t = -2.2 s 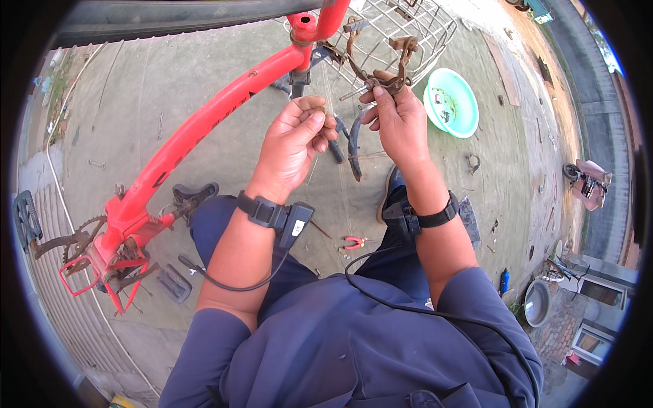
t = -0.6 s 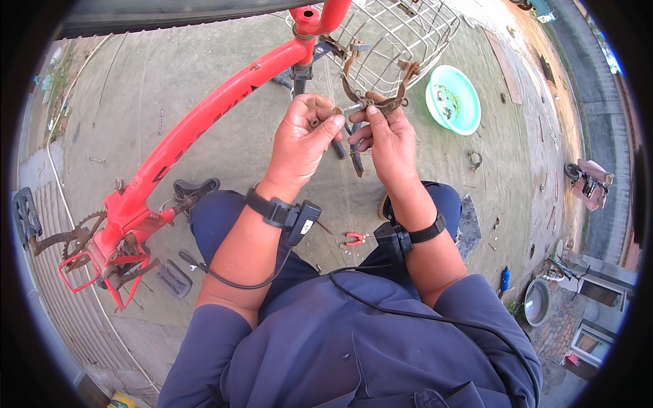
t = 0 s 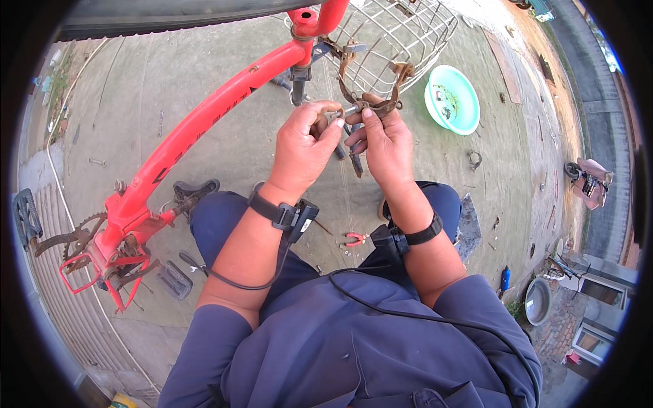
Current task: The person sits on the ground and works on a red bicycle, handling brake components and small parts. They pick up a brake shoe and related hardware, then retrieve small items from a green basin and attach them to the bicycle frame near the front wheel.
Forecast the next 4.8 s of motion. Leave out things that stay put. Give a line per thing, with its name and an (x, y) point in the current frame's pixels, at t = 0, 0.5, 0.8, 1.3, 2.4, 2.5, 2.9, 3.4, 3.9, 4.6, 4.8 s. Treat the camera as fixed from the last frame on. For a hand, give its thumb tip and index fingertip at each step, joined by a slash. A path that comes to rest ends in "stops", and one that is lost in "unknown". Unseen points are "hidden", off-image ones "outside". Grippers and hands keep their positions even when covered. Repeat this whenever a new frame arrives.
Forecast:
rusty brake caliper: (373, 100) (371, 103) (357, 106) (360, 113) (355, 121) (355, 122) (357, 123) (366, 121) (365, 145) (386, 152) (385, 150)
small rusty spacer washer: (339, 113) (338, 113) (341, 111) (344, 115) (353, 126) (353, 127) (353, 126) (353, 120) (353, 143) (371, 160) (371, 157)
left hand: (338, 123)/(335, 107) (338, 122)/(332, 112) (339, 121)/(333, 110) (340, 123)/(335, 113) (353, 137)/(348, 124) (354, 137)/(347, 123) (355, 138)/(349, 122) (350, 131)/(348, 117) (349, 150)/(347, 140) (366, 167)/(367, 156) (367, 165)/(367, 154)
right hand: (367, 110)/(362, 98) (361, 112)/(360, 95) (349, 119)/(350, 98) (353, 128)/(353, 104) (365, 134)/(348, 125) (364, 134)/(345, 126) (365, 133)/(346, 126) (367, 135)/(358, 114) (360, 157)/(358, 137) (387, 172)/(389, 150) (387, 170)/(389, 148)

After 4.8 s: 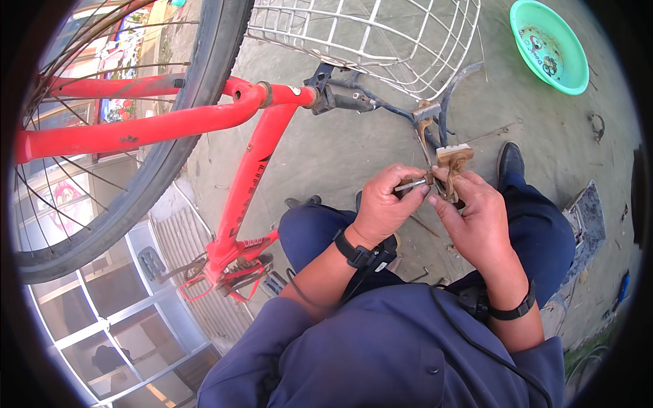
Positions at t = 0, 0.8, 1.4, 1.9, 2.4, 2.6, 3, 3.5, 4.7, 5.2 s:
rusty brake caliper: (441, 169) (435, 161) (424, 167) (422, 168) (424, 163) (423, 165) (423, 167) (424, 167) (428, 163) (435, 152)
small rusty spacer washer: (428, 178) (422, 172) (408, 174) (408, 175) (407, 171) (406, 172) (406, 172) (407, 171) (408, 162) (426, 152)
left hand: (424, 189)/(422, 176) (416, 185)/(416, 171) (403, 185)/(400, 169) (405, 186)/(399, 171) (401, 185)/(398, 167) (399, 183)/(399, 168) (402, 183)/(396, 170) (401, 183)/(399, 166) stops
right hand: (439, 201)/(439, 171) (435, 192)/(435, 173) (419, 197)/(424, 175) (421, 196)/(420, 168) (418, 192)/(414, 168) (415, 193)/(411, 169) (418, 192)/(412, 173) (421, 187)/(411, 167) (416, 192)/(413, 158) (457, 164)/(422, 151)

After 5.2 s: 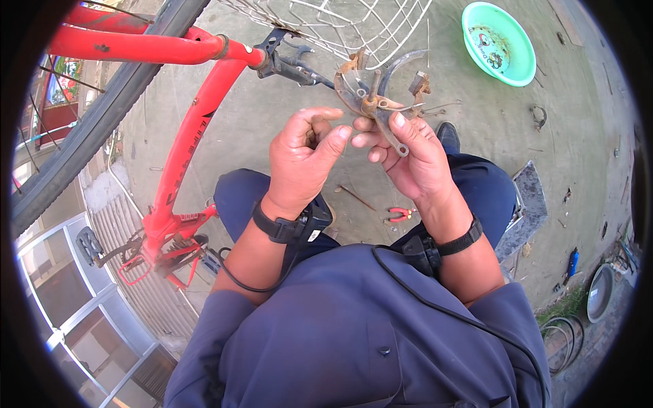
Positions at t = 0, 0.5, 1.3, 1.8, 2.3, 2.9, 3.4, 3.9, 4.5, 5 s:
rusty brake caliper: (377, 104) (374, 102) (323, 46) (291, 23) (280, 34) (280, 35) (274, 33) (264, 23) (246, 11) outside
small rusty spacer washer: (368, 104) (358, 104) (298, 52) hidden hidden hidden hidden hidden hidden hidden
left hand: (346, 133)/(338, 115) (327, 136)/(322, 122) (235, 168)/(233, 162) (231, 175)/(229, 168) (227, 179)/(227, 172) stops
right hand: (399, 114)/(365, 105) (379, 115)/(361, 99) (310, 66)/(306, 44) (280, 50)/(281, 29) (280, 60)/(283, 44) (282, 58)/(286, 45) (282, 58)/(285, 43) (276, 56)/(273, 36) (272, 35)/(265, 18) (256, 13)/(253, 3)

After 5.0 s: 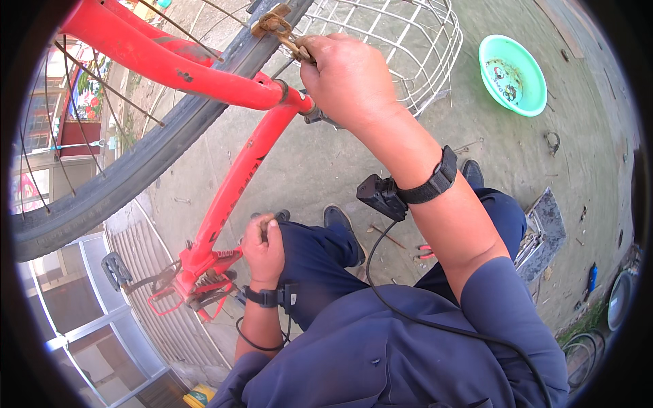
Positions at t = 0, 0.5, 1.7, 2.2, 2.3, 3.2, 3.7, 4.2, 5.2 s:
rusty brake caliper: (286, 38) (282, 37) (282, 41) (282, 51) (285, 51) (291, 55) (293, 70) (317, 67) (329, 64)
small rusty nut: hidden hidden hidden hidden hidden hidden hidden (268, 200) (248, 118)
left hand: (272, 223)/(270, 218) (269, 225)/(269, 219) (267, 224)/(268, 219) (268, 225)/(267, 220) (268, 225)/(267, 220) (269, 224)/(269, 219) (271, 225)/(269, 219) (273, 202)/(269, 186) (251, 120)/(252, 106)
right hand: (313, 62)/(308, 50) (310, 61)/(305, 54) (310, 65)/(307, 58) (296, 73)/(293, 60) (297, 74)/(294, 58) (295, 76)/(296, 61) (299, 90)/(296, 77) (307, 87)/(309, 72) (309, 71)/(310, 66)

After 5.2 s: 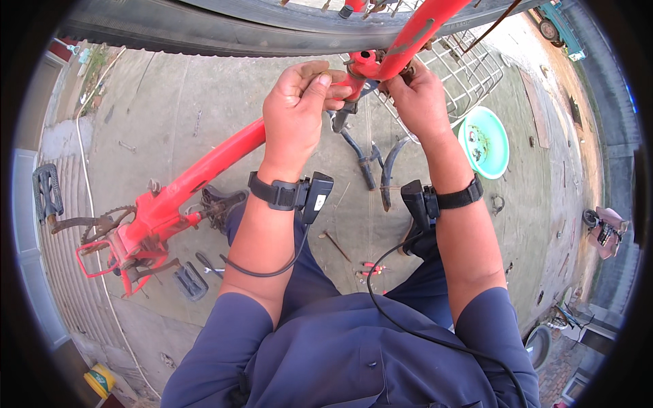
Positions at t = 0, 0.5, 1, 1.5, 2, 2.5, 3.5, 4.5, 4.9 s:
small rusty nut: (320, 73) (327, 71) (330, 72) (332, 69) (350, 63) stops
left hand: (325, 76)/(329, 65) (328, 79)/(328, 60) (334, 79)/(330, 64) (331, 76)/(328, 62) (344, 68)/(342, 57) (346, 68)/(343, 57) (349, 67)/(347, 56) (350, 65)/(350, 57) (344, 66)/(344, 56)

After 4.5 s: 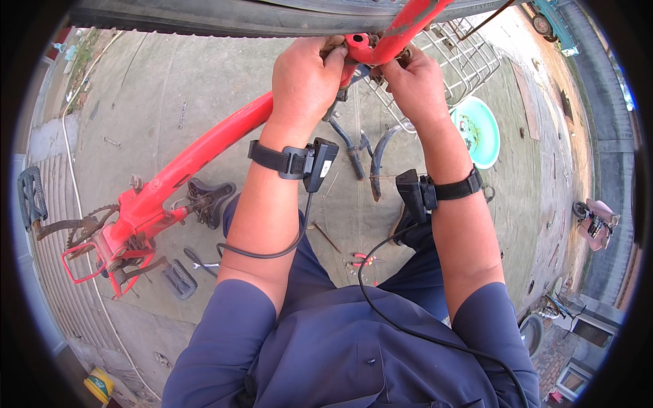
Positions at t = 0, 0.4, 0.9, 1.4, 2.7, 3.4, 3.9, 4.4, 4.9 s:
left hand: (342, 50)/(341, 42) (336, 51)/(335, 41) (276, 60)/(277, 50) (282, 72)/(280, 60) (282, 70)/(278, 60) (283, 70)/(278, 59) (283, 71)/(279, 60) (283, 71)/(278, 59) (267, 69)/(261, 58)
right hand: (379, 53)/(378, 50) (378, 51)/(377, 51) (383, 52)/(380, 48) (381, 53)/(380, 48) (380, 57)/(378, 51) (379, 60)/(380, 52) (374, 65)/(377, 56) (370, 71)/(379, 60) (424, 161)/(435, 130)

